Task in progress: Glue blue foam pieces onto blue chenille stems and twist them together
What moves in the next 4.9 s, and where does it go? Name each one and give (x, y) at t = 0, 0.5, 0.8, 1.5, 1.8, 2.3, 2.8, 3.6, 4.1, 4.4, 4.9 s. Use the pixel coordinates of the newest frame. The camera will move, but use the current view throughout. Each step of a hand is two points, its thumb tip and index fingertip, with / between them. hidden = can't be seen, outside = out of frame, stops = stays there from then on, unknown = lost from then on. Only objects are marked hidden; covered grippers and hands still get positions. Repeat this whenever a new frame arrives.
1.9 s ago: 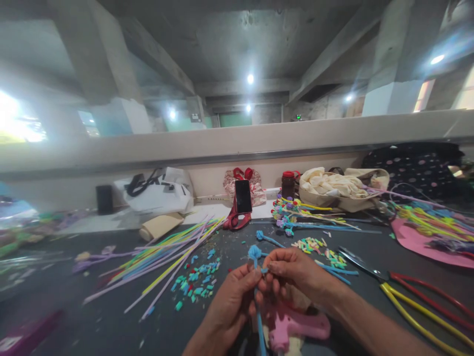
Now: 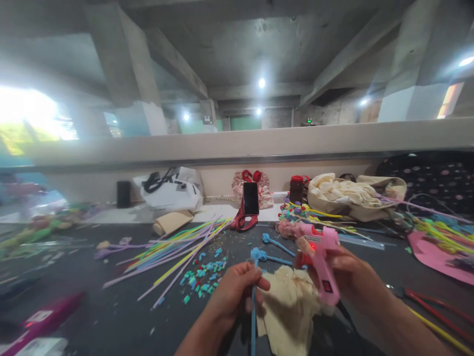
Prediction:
blue chenille stem with knotted head: (254, 299) (249, 295) (249, 292) (251, 291) (250, 291) (248, 289) (248, 285) (268, 296) (268, 303) (266, 315) (266, 322)
pink hot glue gun: (318, 252) (310, 256) (309, 256) (306, 256) (306, 257) (310, 255) (276, 314) (294, 319) stops
left hand: (263, 269)/(261, 280) (257, 269)/(257, 274) (258, 270)/(258, 279) (259, 271)/(260, 281) (259, 271)/(259, 278) (254, 266)/(254, 273) (255, 263)/(255, 275) (277, 281)/(282, 301) (280, 288)/(285, 301) (281, 299)/(287, 320) (280, 309)/(287, 333)
right hand: (326, 265)/(307, 260) (304, 271)/(301, 287) (303, 275)/(303, 287) (300, 274)/(304, 283) (299, 276)/(303, 283) (303, 274)/(306, 283) (293, 305)/(283, 299) (283, 286)/(281, 285) (291, 284)/(290, 288) (300, 278)/(298, 285) (299, 295)/(297, 301)

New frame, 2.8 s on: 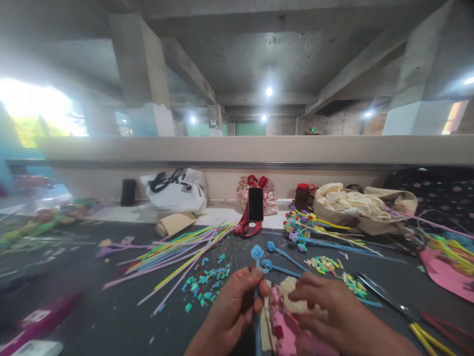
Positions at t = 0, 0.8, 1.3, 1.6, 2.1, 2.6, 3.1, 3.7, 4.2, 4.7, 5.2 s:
blue chenille stem with knotted head: (257, 297) (278, 310) (278, 318) (276, 331) (275, 339) (274, 342) (273, 335) (268, 295) (272, 288) (270, 294) (261, 297)
left hand: (264, 273)/(264, 286) (287, 295)/(293, 317) (290, 302)/(297, 317) (291, 314)/(299, 339) (290, 325)/(298, 353) (289, 328)/(298, 355) (289, 316)/(297, 343) (271, 278)/(278, 285) (267, 272)/(277, 277) (270, 278)/(272, 281) (268, 275)/(271, 282)
right hand: (304, 322)/(293, 315) (293, 300)/(291, 299) (303, 298)/(302, 303) (311, 292)/(310, 300) (310, 311)/(308, 318) (309, 315)/(307, 319) (312, 293)/(301, 294) (286, 300)/(285, 320) (267, 298)/(275, 314) (264, 310)/(277, 330) (286, 286)/(290, 299)

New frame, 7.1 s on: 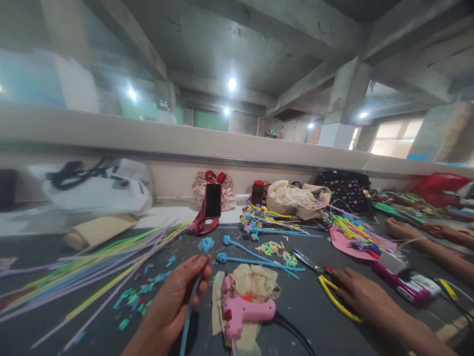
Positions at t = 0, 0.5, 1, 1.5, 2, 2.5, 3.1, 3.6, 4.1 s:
blue chenille stem with knotted head: (193, 293) (194, 296) (199, 285) (209, 277) (210, 280) stops
large scissors with red and yellow handles: (324, 274) (304, 274) (277, 274) (238, 273) (234, 278) stops
left hand: (208, 259)/(208, 262) (210, 260)/(207, 266) (207, 260)/(202, 264) (212, 261)/(206, 267) (213, 266)/(213, 267) (215, 267)/(215, 267) (215, 266)/(218, 266) (215, 268)/(218, 270) (214, 268)/(218, 270)

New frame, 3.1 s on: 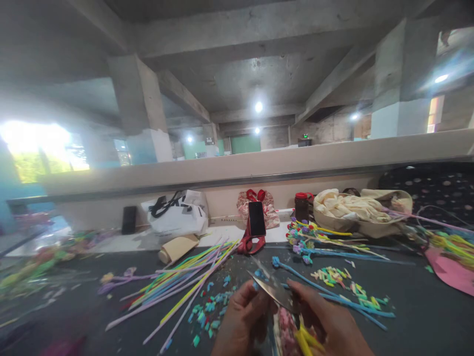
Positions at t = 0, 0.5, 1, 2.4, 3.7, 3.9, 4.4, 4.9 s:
blue chenille stem with knotted head: (267, 311) (267, 310) (266, 310) (253, 306) (269, 307) (268, 307) (266, 308) (264, 310)
left hand: (268, 293)/(271, 292) (268, 295)/(272, 297) (268, 295)/(271, 297) (261, 286)/(261, 299) (265, 297)/(272, 303) (266, 299)/(274, 306) (265, 300)/(271, 304) (263, 298)/(268, 314)

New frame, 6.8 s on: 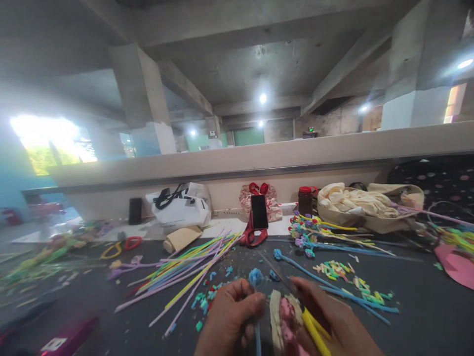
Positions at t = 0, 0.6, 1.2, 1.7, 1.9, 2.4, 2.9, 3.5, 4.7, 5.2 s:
blue chenille stem with knotted head: (257, 309) (266, 309) (262, 309) (261, 306) (259, 305) (259, 302) (265, 302) (266, 303) (264, 304) (256, 301)
large scissors with red and yellow handles: (300, 306) (299, 303) (296, 300) (296, 297) (296, 296) (295, 304) (295, 306) (295, 306) (297, 304) (307, 294)
left hand: (265, 294)/(253, 304) (266, 289)/(263, 296) (263, 286)/(260, 294) (263, 286)/(260, 294) (260, 286)/(258, 294) (258, 286)/(255, 296) (266, 291)/(263, 301) (269, 292)/(266, 302) (269, 291)/(264, 303) (257, 296)/(253, 305)
right hand: (302, 331)/(289, 286) (301, 325)/(291, 287) (303, 325)/(296, 283) (311, 320)/(297, 280) (306, 322)/(296, 281) (298, 329)/(288, 288) (300, 326)/(291, 285) (302, 322)/(290, 286) (302, 328)/(291, 283) (305, 311)/(293, 280)

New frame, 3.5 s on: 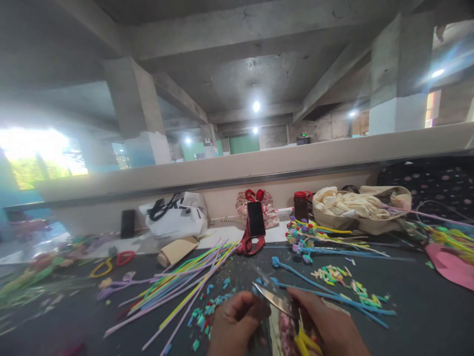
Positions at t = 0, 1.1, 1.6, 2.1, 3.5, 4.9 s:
blue chenille stem with knotted head: (264, 314) (262, 315) (254, 313) (278, 309) (318, 294) (325, 300)
large scissors with red and yellow handles: (294, 315) (295, 313) (305, 301) hidden (333, 275) (330, 277)
left hand: (266, 303)/(264, 314) (267, 301)/(262, 314) (255, 307)/(250, 317) (284, 290)/(274, 305) (297, 302)/(297, 315) (252, 300)/(261, 317)
right hand: (302, 332)/(289, 295) (302, 338)/(289, 292) (303, 319)/(291, 288) unknown

